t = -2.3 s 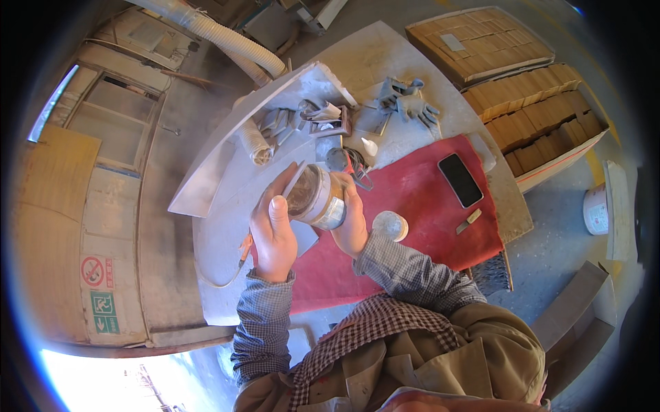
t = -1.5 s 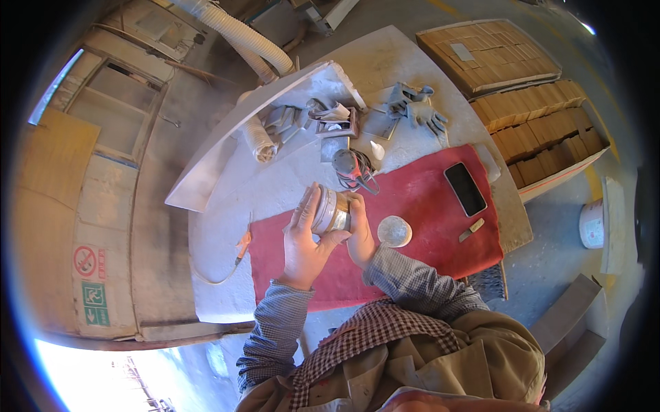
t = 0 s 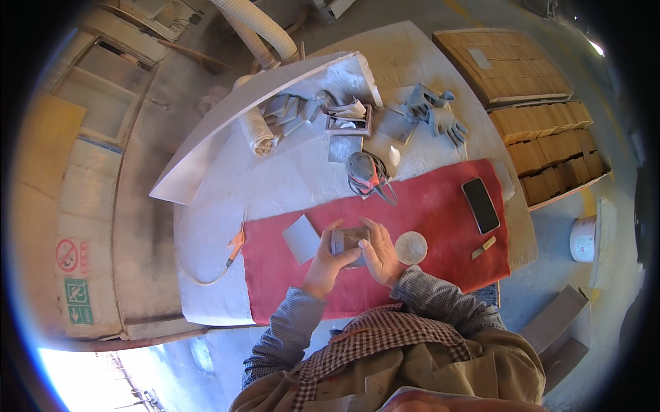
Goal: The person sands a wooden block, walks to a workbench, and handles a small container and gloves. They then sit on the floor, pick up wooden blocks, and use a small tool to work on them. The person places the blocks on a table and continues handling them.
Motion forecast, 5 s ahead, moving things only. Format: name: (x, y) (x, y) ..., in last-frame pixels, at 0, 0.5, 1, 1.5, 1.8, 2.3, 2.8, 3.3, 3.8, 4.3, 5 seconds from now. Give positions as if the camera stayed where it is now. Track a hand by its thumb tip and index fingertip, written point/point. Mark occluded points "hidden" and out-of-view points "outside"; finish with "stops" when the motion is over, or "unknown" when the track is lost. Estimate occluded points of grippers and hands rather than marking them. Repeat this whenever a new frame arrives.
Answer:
small clear jar with brown contents: (350, 245) (301, 136) (314, 116) stops
small glass bottle: hidden (327, 100) (327, 100) (325, 101) (302, 124) (349, 220) (368, 238) (289, 136) (326, 101) (323, 100) hidden
left hand: (364, 256)/(346, 227) (318, 145)/(297, 121) (328, 128)/(317, 112) (331, 101)/(325, 89) (297, 122)/(290, 109) (351, 220)/(342, 202) (379, 250)/(361, 216) (291, 136)/(274, 124) (329, 104)/(316, 92) (299, 192)/(278, 181) (297, 245)/(285, 248)
right hand: (360, 243)/(365, 218) (464, 238)/(473, 224) (468, 266)/(476, 258) (478, 286)/(484, 281) (447, 235)/(456, 223) (345, 236)/(352, 211) (361, 255)/(368, 225) (438, 231)/(452, 210) (476, 291)/(487, 283) (409, 277)/(439, 243) (429, 289)/(445, 261)

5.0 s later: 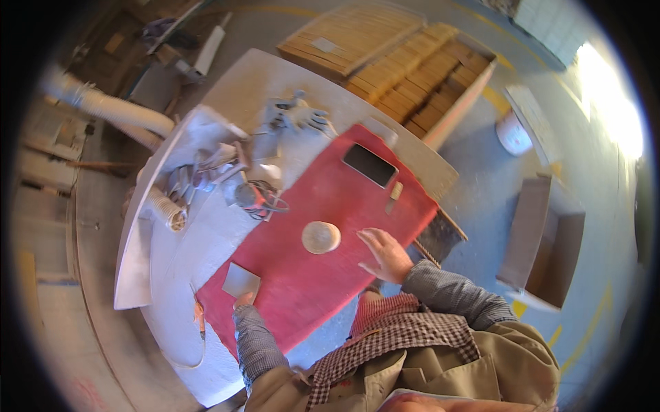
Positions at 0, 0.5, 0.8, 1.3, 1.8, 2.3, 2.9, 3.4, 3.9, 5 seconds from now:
grey sandpaper square: (241, 281) (245, 272) (265, 271) (265, 271) (265, 271) (265, 271) (265, 271) (265, 271) hidden hidden
red cloth mat: (315, 257) (315, 257) (315, 257) (366, 252) (351, 291) (351, 308) (348, 288) (339, 243) (431, 216) hidden
left hand: (248, 291)/(242, 300) (241, 285)/(243, 285) (301, 295)/(295, 291) (407, 243)/(409, 226) (365, 306)/(363, 308) (367, 315)/(365, 317) (375, 291)/(372, 293) (398, 279)/(396, 272) (517, 229)/(522, 232) (572, 339)/(569, 337)
right hand: (362, 264)/(360, 231) (467, 290)/(480, 282) (442, 304)/(449, 301) (444, 273)/(445, 270) (435, 270)/(434, 270) (434, 264)/(432, 265) (427, 262)/(426, 262) (460, 264)/(462, 259) (502, 256)/(498, 261) (554, 353)/(553, 348)

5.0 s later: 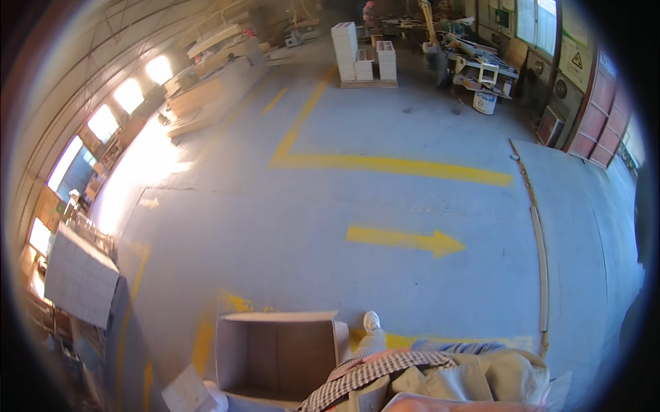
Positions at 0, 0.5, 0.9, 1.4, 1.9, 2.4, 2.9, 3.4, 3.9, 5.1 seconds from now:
left hand: (348, 362)/(348, 355) (330, 210)/(330, 209) (303, 161)/(303, 164) (260, 129)/(259, 130) (257, 135)/(258, 139) (242, 96)/(242, 97) (224, 119)/(224, 123) (220, 92)/(220, 94) (210, 86)/(210, 87) (210, 73)/(208, 75)
right hand: (380, 356)/(374, 349) (394, 239)/(395, 238) (321, 162)/(316, 162) (318, 133)/(321, 134) (269, 88)/(270, 90) (285, 91)/(286, 93) (240, 72)/(241, 73) (242, 68)/(244, 69) (228, 67)/(229, 67) (214, 66)/(213, 66)

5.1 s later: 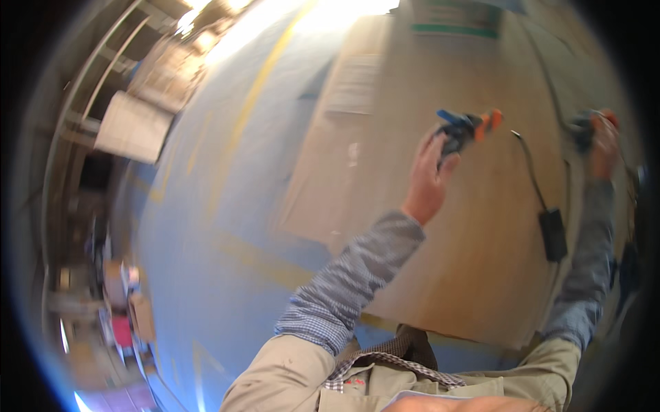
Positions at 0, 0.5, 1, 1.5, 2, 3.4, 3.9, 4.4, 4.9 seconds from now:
pair of blue and orange gloves: (462, 129) (212, 332) (177, 356) (169, 375) (131, 332) (111, 296) (118, 276) (123, 273) (124, 275)
left hand: (457, 158)/(443, 135) (216, 327)/(231, 318) (195, 362)/(195, 360) (178, 374)/(178, 373) (138, 338)/(138, 337) (115, 300)/(115, 302) (122, 278)/(123, 277) (129, 277)/(128, 273) (129, 278)/(129, 276)
right hand: (595, 129)/(594, 119) (233, 316)/(228, 314) (195, 363)/(192, 363) (165, 329)/(166, 327) (148, 304)/(150, 303) (120, 275)/(121, 274) (121, 266)/(121, 265) (125, 281)/(125, 282) (126, 280)/(126, 280)

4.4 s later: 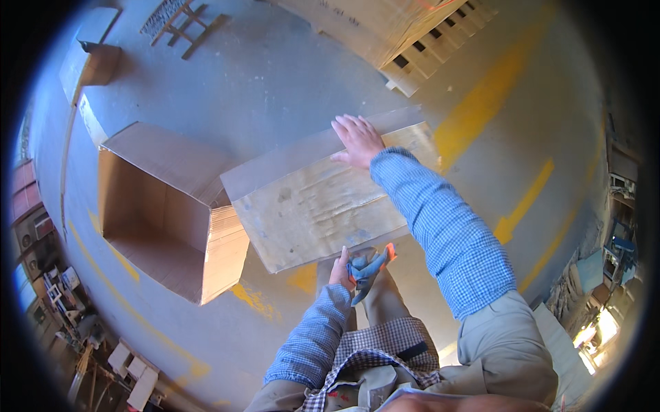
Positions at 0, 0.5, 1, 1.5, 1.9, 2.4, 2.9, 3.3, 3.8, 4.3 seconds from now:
pair of blue and orange gloves: (367, 268) (365, 242) (353, 208) (424, 170) (351, 240) (363, 202) (372, 168) (431, 283) (427, 224) (436, 204)
thin rectangular board: (328, 191) (331, 166) (347, 124) (345, 53) (336, 140) (333, 82) (366, 46) (396, 55) (497, 83) (536, 148)
stained cream cloth sheet: (332, 204) (333, 180) (343, 141) (324, 86) (337, 103) (350, 121) (346, 119) (432, 231) (443, 136) (437, 143)
left hand: (338, 249)/(356, 260) (339, 219)/(348, 224) (329, 173)/(325, 181) (413, 120)/(396, 104) (342, 209)/(356, 197) (355, 166)/(354, 153) (363, 152)/(360, 158) (432, 239)/(436, 242) (480, 218)/(478, 211) (515, 215)/(512, 202)
right hand: (334, 157)/(335, 123) (352, 118)/(359, 99) (409, 96)/(420, 89) (447, 98)/(465, 92) (361, 213)/(348, 187) (444, 129)/(421, 98) (457, 68)/(457, 54) (504, 83)/(508, 72) (590, 163)/(593, 151) (594, 238)/(595, 235)

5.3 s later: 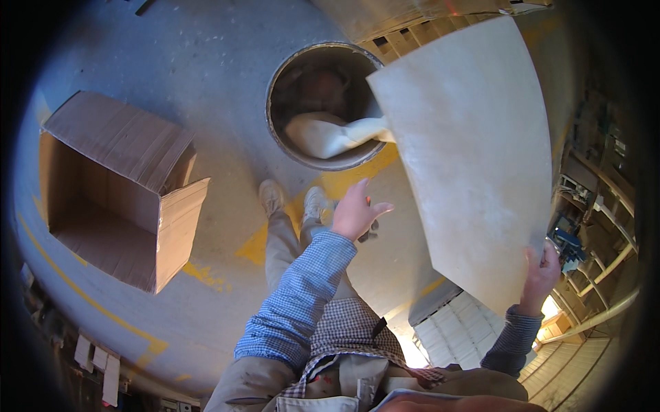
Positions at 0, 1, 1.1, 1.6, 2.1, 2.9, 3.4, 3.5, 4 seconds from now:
pair of blue and orange gloves: (363, 225) (323, 192) (323, 191) (205, 158) (111, 124) (89, 116) (94, 115) (91, 116) (122, 43)
thin rectangular board: (469, 160) (307, 106) (311, 105) (206, 71) (123, 50) (116, 48) (129, 48) (127, 50) outside
folding stool with woven seat: outside outside outside outside outside outside (312, 39) (310, 67) (226, 6)
left hand: (383, 207)/(363, 182) (312, 165)/(302, 162) (313, 163)/(303, 159) (191, 128)/(188, 126) (99, 102)/(100, 105) (82, 100)/(84, 101) (87, 93)/(90, 95) (84, 96)/(88, 97) (118, 24)/(119, 29)
right hand: (530, 250)/(533, 243) (385, 87)/(397, 77) (381, 84)/(393, 78) (268, 28)/(293, 21) (149, 4)/outside outside (264, 93)/(292, 86) (256, 112)/(280, 114) outside

